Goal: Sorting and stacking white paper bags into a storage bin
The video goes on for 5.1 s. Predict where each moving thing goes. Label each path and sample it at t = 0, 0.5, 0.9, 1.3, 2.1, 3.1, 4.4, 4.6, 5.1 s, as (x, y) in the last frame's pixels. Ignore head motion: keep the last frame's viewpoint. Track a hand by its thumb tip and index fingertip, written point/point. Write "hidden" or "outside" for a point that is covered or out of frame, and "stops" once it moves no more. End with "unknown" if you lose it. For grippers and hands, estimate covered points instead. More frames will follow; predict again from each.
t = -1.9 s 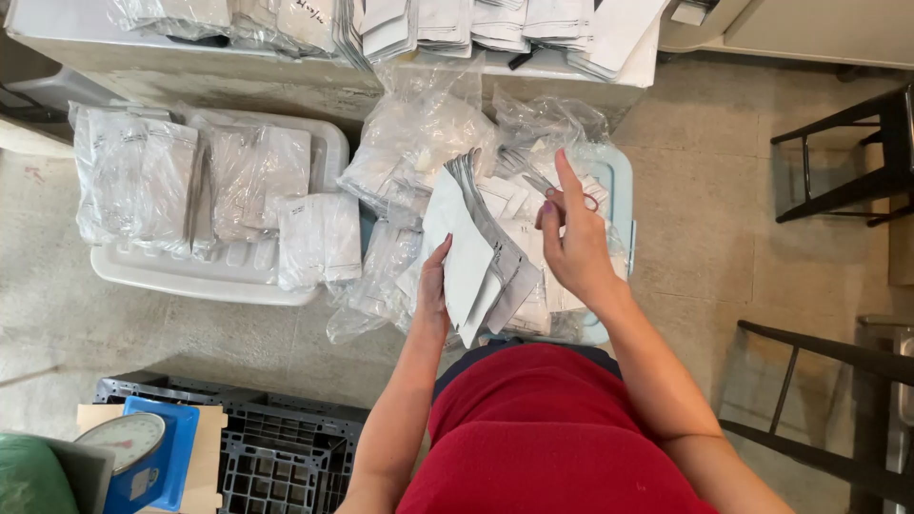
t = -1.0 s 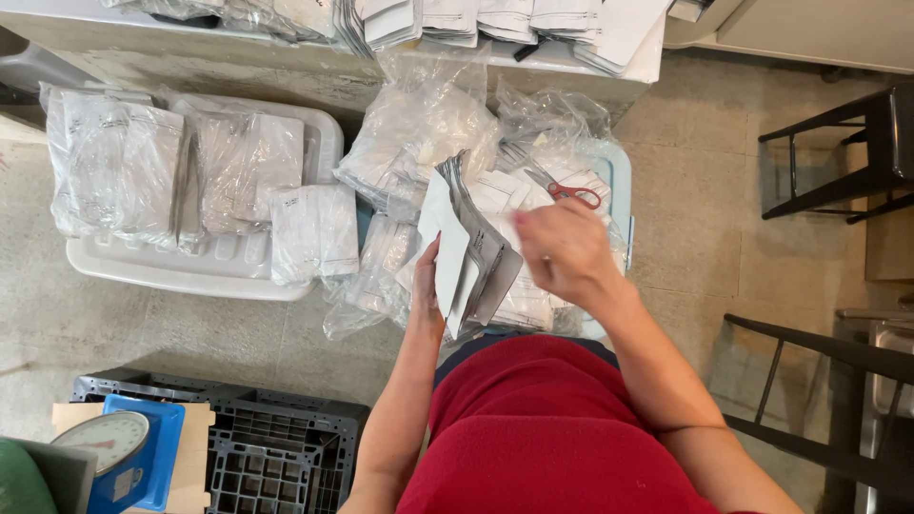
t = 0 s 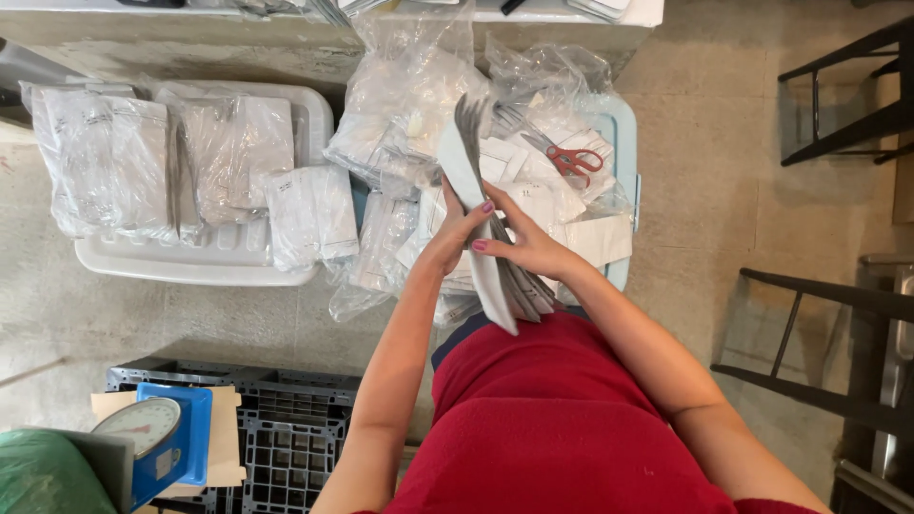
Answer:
thick stack of white paper bags: (486, 221) (465, 190) (465, 178) (475, 179) (486, 176) (488, 173) (503, 164) stops
left hand: (503, 196)/(444, 171) (466, 185)/(464, 159) (468, 175)/(475, 162) (460, 184)/(470, 193) (481, 195)/(490, 189) (484, 196)/(484, 160) (504, 175)/(466, 121) (498, 177)/(467, 128) (483, 184)/(470, 136)
right hand: (477, 243)/(480, 178) (479, 221)/(472, 171) (488, 215)/(473, 166) (529, 195)/(506, 165) (507, 224)/(496, 198) (523, 223)/(511, 191) (493, 233)/(511, 186) (495, 229)/(510, 186) (534, 214)/(531, 173)

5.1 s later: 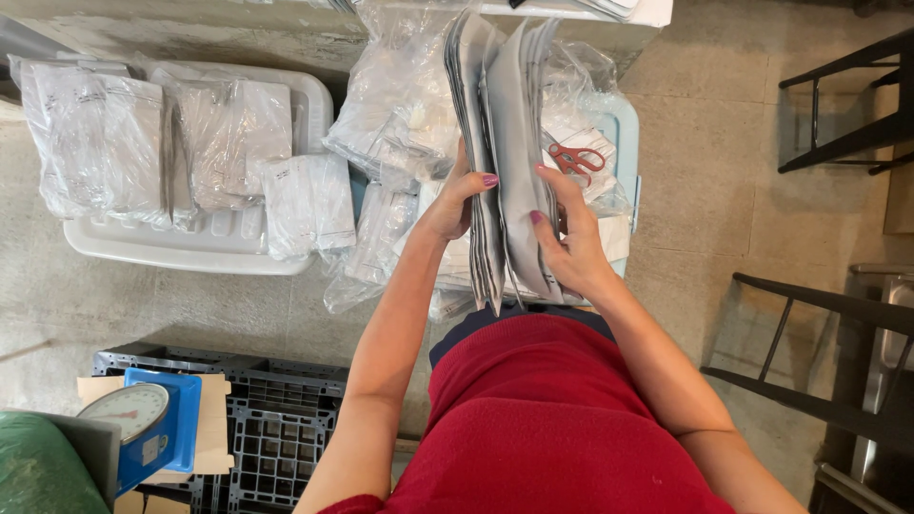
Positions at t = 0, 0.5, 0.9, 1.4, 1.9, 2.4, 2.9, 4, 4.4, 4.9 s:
thick stack of white paper bags: (507, 163) (512, 163) (514, 163) (513, 165) (512, 166) (513, 161) (517, 165) (635, 244) (647, 246) (682, 239)
clear plastic bag with tape pieces: (406, 74) (406, 74) (406, 74) (406, 74) (406, 74) (406, 74) (406, 74) (406, 74) (406, 74) (435, 62)
left hand: (487, 178)/(474, 129) (501, 177)/(487, 119) (510, 175)/(490, 115) (502, 175)/(485, 117) (503, 177)/(483, 124) (508, 174)/(482, 115) (505, 182)/(480, 127) (486, 187)/(444, 193) (439, 117)/(438, 100) (443, 87)/(444, 64)
right hand: (539, 210)/(538, 168) (535, 210)/(538, 176) (504, 230)/(509, 197) (540, 215)/(519, 189) (500, 238)/(512, 190) (540, 220)/(510, 214) (527, 224)/(555, 159) (634, 244)/(662, 221) (648, 248)/(673, 227) (678, 239)/(708, 220)

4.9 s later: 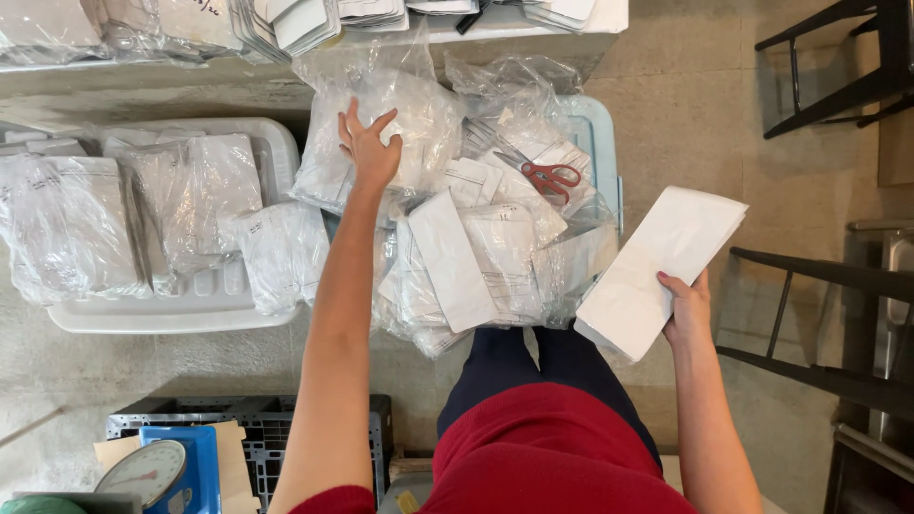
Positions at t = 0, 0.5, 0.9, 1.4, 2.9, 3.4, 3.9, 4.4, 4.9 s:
thick stack of white paper bags: (661, 273) (663, 275) (664, 270) (663, 281) (657, 277) (654, 279) (598, 285) (599, 289) (610, 274)
clear plastic bag with tape pieces: (386, 111) (419, 111) (481, 184) (485, 222) (480, 222) (445, 214) (218, 170) (287, 172) (308, 185)
left hand: (397, 140)/(394, 116) (379, 121)/(366, 84) (428, 192)/(430, 154) (535, 288)/(517, 228) (457, 283)/(422, 280) (390, 258)/(379, 254) (209, 273)/(197, 264) (356, 221)/(349, 224) (341, 198)/(335, 199)
right hand: (656, 274)/(685, 251) (663, 281)/(686, 254) (661, 274)/(690, 245) (666, 285)/(694, 258) (657, 284)/(683, 256) (654, 284)/(680, 255) (602, 288)/(620, 256) (603, 290)/(620, 260) (612, 276)/(629, 248)

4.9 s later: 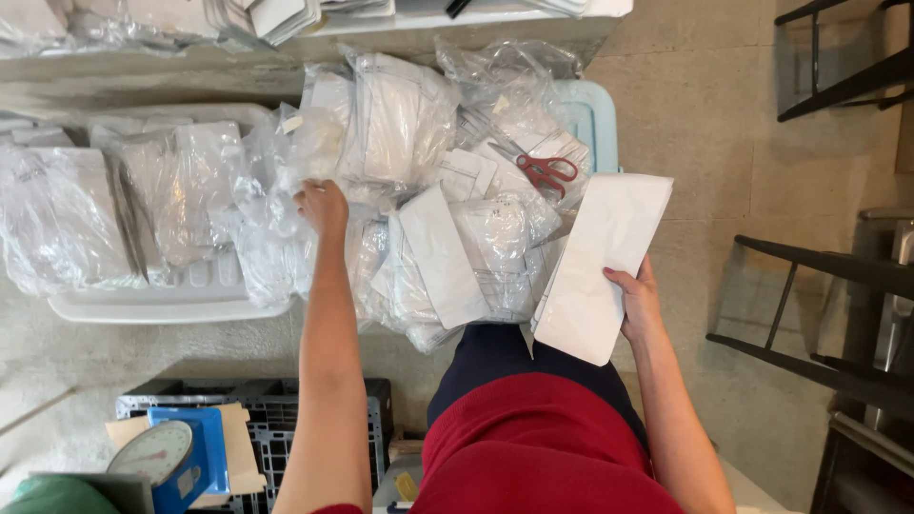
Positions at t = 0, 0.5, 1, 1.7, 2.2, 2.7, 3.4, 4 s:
thick stack of white paper bags: (603, 267) (606, 256) (585, 248) (492, 322) (459, 451) (448, 459) (552, 267) (656, 241)
clear plastic bag with tape pieces: (293, 171) (436, 136) (452, 223) (389, 351) outside outside stops
left hand: (327, 186)/(321, 186) (476, 193)/(475, 194) (448, 250)/(448, 251) (431, 407)/(413, 400) outside outside (481, 229)/(472, 224) (574, 131)/(552, 104)
right hand: (605, 269)/(624, 240) (610, 259)/(631, 228) (588, 251)/(601, 213) (498, 325)/(474, 285) (465, 447)/(429, 430) (454, 461)/(420, 439) (560, 269)/(557, 227) (665, 241)/(683, 209)

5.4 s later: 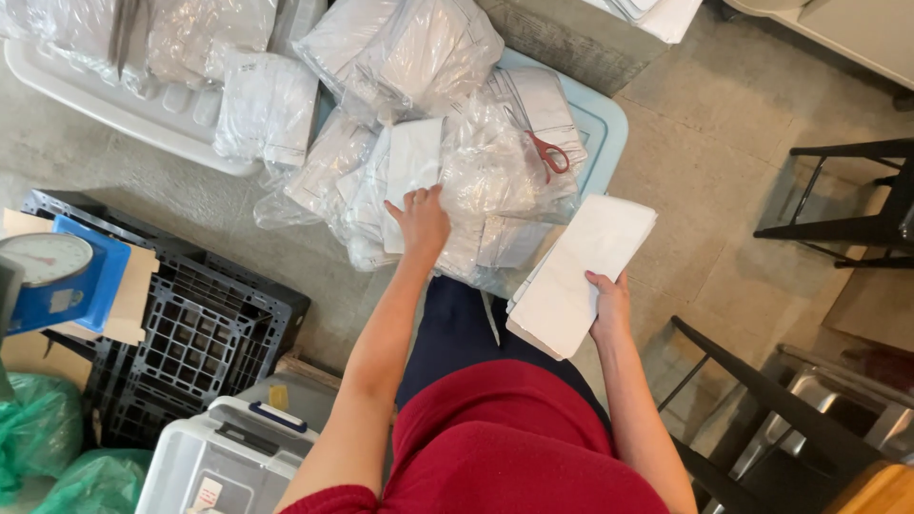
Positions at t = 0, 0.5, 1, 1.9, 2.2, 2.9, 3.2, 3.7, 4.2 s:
thick stack of white paper bags: (583, 277) (588, 280) (463, 313) (343, 412) (379, 394) (542, 341) (594, 317) (638, 291) (597, 253)
crumpled clear plastic bag: (488, 160) (430, 236) (328, 300) outside outside outside outside hidden hidden
left hand: (438, 215)/(438, 189) (390, 263)/(394, 260) (262, 395)/(283, 377) outside outside (468, 334)/(461, 310) (522, 293)/(531, 275) (547, 211)/(541, 194) (445, 113)/(443, 98)
right hand: (585, 273)/(612, 253) (590, 281)/(608, 251) (466, 317)/(471, 277) (344, 419)/(340, 375) (379, 399)/(384, 356) (547, 337)/(571, 312) (604, 313)/(627, 294) (649, 284)/(674, 268) (604, 249)/(629, 232)

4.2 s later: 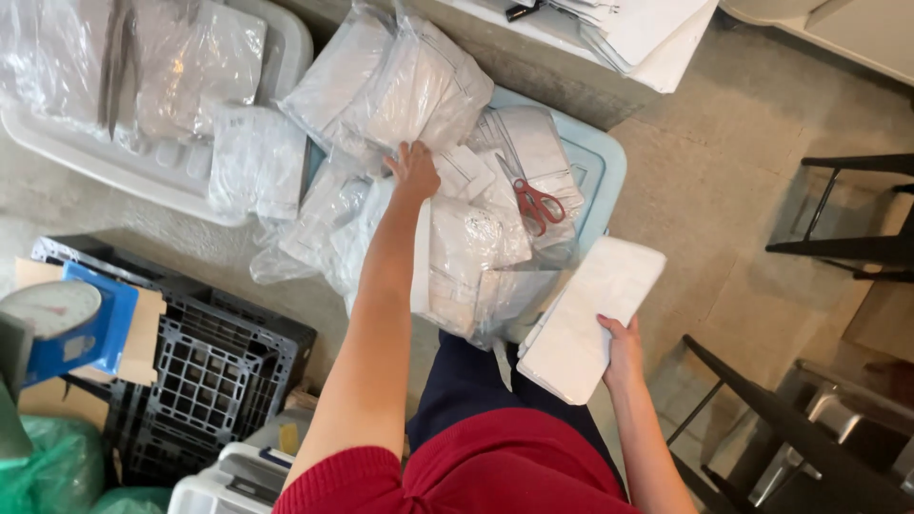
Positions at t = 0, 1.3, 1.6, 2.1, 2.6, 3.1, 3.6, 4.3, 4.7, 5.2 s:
thick stack of white paper bags: (591, 318) (528, 271) (546, 276) (571, 293) (572, 300) (559, 313) (523, 286) (596, 294) (644, 316) (679, 306)
large clear plastic bag: (421, 100) (333, 76) (407, 204) (434, 229) (439, 236) (442, 244) (473, 167) (472, 192) (471, 197) (517, 273)
left hand: (431, 171)/(429, 155) outside (322, 89)/(353, 69) (387, 124)/(399, 93) (482, 282)/(473, 243) (474, 217)/(471, 215) (481, 208)/(492, 204) (461, 236)/(482, 210) (505, 259)/(521, 226) (572, 265)/(570, 240)
right hand: (597, 316)/(623, 295) (529, 274)/(552, 254) (544, 282)/(567, 264) (564, 297)/(599, 277) (567, 304)/(602, 285) (556, 330)/(589, 293) (523, 289)/(540, 255) (597, 315)/(611, 276) (655, 328)/(663, 293) (684, 326)/(696, 280)

